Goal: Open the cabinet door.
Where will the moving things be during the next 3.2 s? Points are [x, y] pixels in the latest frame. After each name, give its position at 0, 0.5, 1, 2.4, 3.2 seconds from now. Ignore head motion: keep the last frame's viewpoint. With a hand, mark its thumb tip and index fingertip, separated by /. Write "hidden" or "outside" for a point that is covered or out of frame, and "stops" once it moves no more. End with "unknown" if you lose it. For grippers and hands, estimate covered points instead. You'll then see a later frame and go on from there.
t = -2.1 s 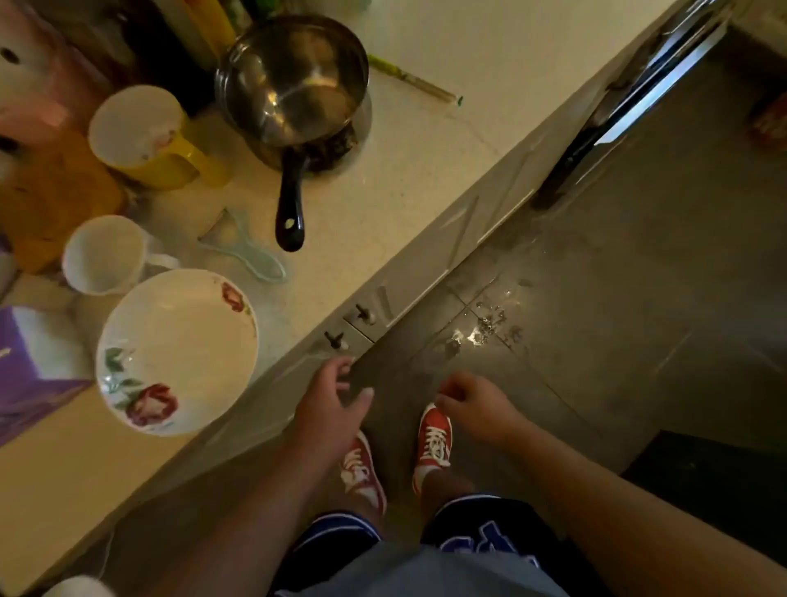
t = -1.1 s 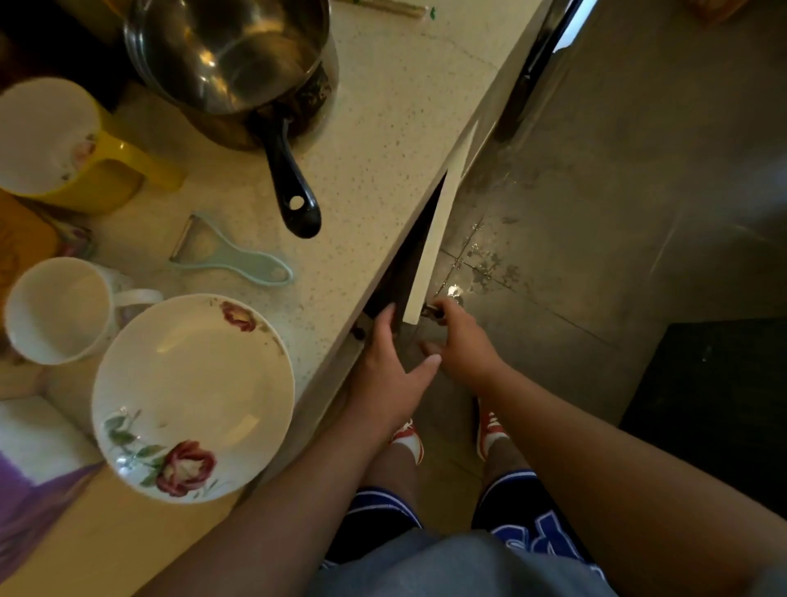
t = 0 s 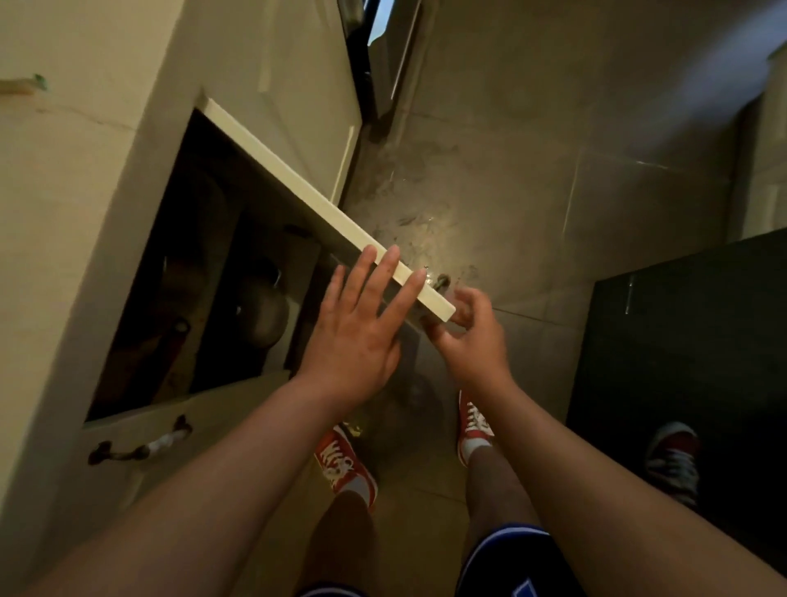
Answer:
white cabinet door (right-hinged): [322, 234] [362, 166] [362, 146] [242, 292] [242, 292]
white cabinet door (left-hinged): [135, 492] hidden hidden [128, 546] outside
left hand: [394, 340]/[414, 265] [441, 255]/[466, 169] [461, 203]/[474, 110] [200, 430]/[154, 435] [254, 499]/[223, 555]
right hand: [421, 326]/[441, 294] [476, 221]/[484, 215] [482, 164]/[491, 156] [214, 417]/[183, 398] [263, 486]/[282, 483]

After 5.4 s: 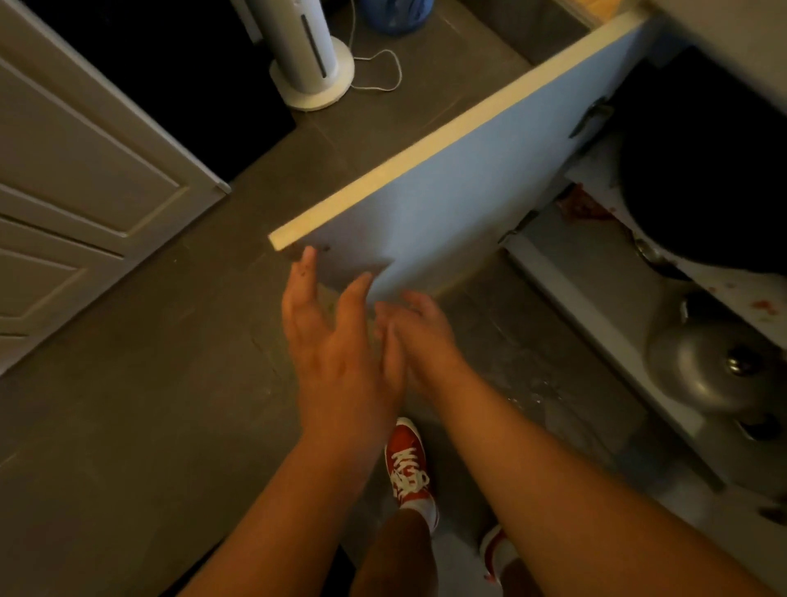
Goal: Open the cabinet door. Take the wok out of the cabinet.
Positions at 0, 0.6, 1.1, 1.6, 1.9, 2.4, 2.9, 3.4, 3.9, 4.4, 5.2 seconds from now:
black wok with wooden handle: [707, 172] [707, 172] [707, 172] [706, 199] [700, 200] [714, 232] [736, 398] outside hidden hidden hidden
left hand: [389, 326]/[368, 283] [700, 402]/[693, 405] outside outside/[775, 327] [781, 302]/[777, 311] [747, 360]/[756, 372] [735, 596]/outside outside unknown
right hand: [382, 308]/[397, 295] [784, 407]/outside outside [761, 374]/[760, 379] [735, 356]/[738, 360] [716, 425]/[735, 431] outside outside unknown

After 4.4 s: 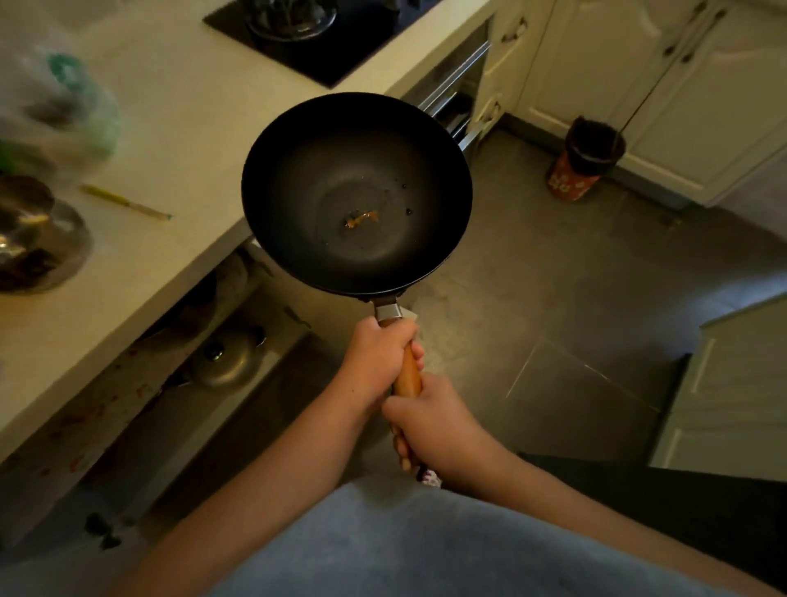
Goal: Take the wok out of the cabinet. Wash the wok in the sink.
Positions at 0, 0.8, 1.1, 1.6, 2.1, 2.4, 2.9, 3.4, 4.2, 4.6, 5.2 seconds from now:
black wok with wooden handle: [357, 195] [574, 78] [653, 48] outside outside outside outside outside outside outside outside
left hand: [417, 330]/[419, 332] [576, 191]/[577, 193] [641, 155]/[641, 160] [732, 85]/[732, 90] [714, 19]/[716, 21] outside outside outside outside outside outside
right hand: [389, 417]/[389, 419] [546, 226]/[549, 217] [612, 180]/[619, 173] [711, 115]/[727, 100] [701, 36]/[710, 25] outside outside outside outside outside outside

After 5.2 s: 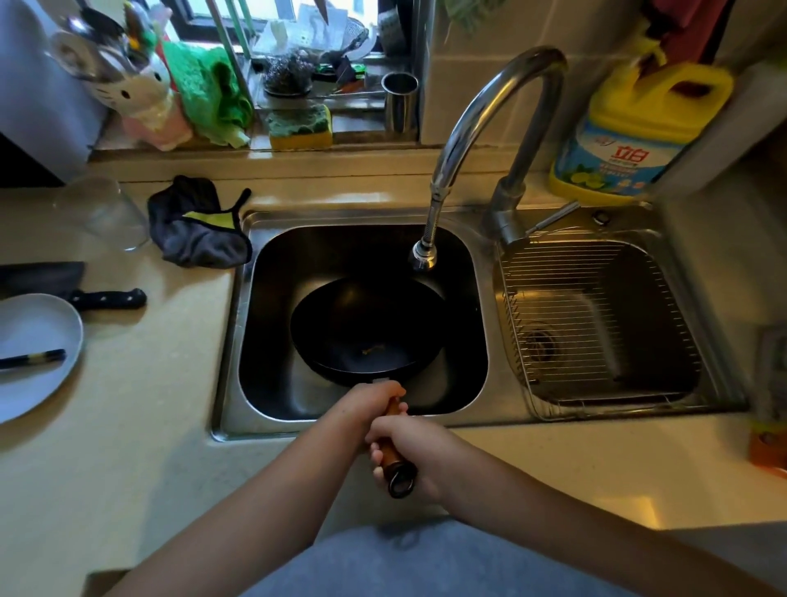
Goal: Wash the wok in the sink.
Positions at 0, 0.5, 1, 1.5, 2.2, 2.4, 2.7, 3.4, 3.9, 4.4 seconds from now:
black wok with wooden handle: [368, 330] [383, 333] [400, 338] [409, 338] [407, 340] [406, 340] [400, 343] [365, 328] [378, 320] [371, 304]
left hand: [403, 395]/[402, 402] [411, 418]/[409, 411] [427, 436]/[422, 424] [429, 435]/[428, 424] [422, 430]/[423, 424] [422, 426]/[424, 426] [428, 409]/[434, 416] [425, 364]/[434, 382] [457, 386]/[463, 391] [472, 389]/[454, 380]
right hand: [365, 440]/[366, 435] [464, 378]/[461, 390] [540, 232]/[540, 238] [555, 209]/[557, 212] [553, 222]/[549, 221] [528, 258]/[522, 268] [449, 412]/[453, 436] [405, 411]/[408, 415] [458, 453]/[452, 444] [489, 463]/[471, 445]

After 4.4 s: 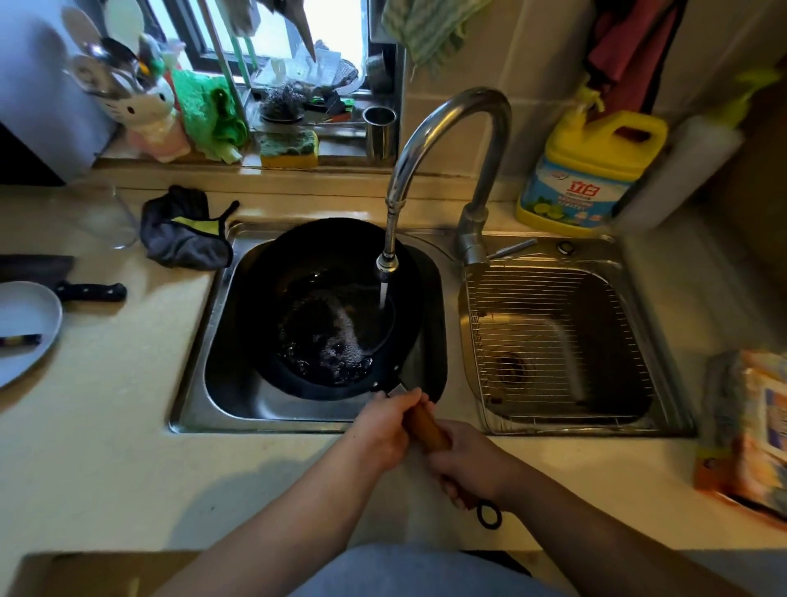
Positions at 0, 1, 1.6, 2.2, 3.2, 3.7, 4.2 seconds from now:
black wok with wooden handle: [332, 308] [331, 318] [354, 332] [325, 342] [309, 338] [322, 333] [350, 339]
left hand: [424, 396]/[410, 388] [404, 386]/[400, 390] [430, 403]/[440, 409] [417, 407]/[422, 419] [379, 387]/[383, 405] [385, 380]/[387, 386] [407, 354]/[404, 377]
right hand: [430, 467]/[416, 449] [405, 462]/[400, 446] [423, 477]/[415, 458] [426, 491]/[418, 474] unknown

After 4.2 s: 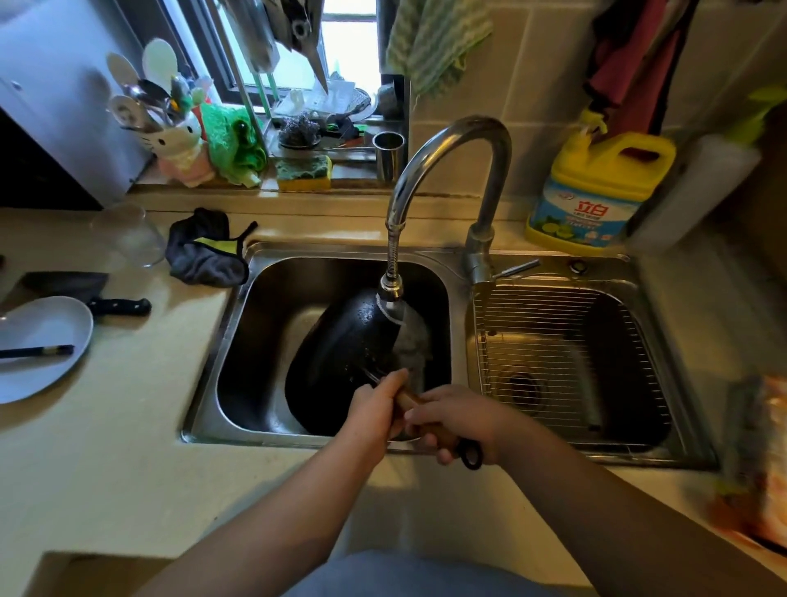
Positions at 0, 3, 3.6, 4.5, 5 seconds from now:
black wok with wooden handle: [350, 357] [343, 334] [343, 356] [347, 364] [341, 369]
left hand: [408, 372]/[404, 396] [371, 370]/[370, 379] [363, 415]/[362, 412] [367, 423]/[365, 421] [371, 413]/[370, 420]
right hand: [405, 416]/[397, 420] [340, 392]/[338, 412] [498, 290]/[494, 298] [510, 264]/[503, 267] [353, 453]/[340, 492]

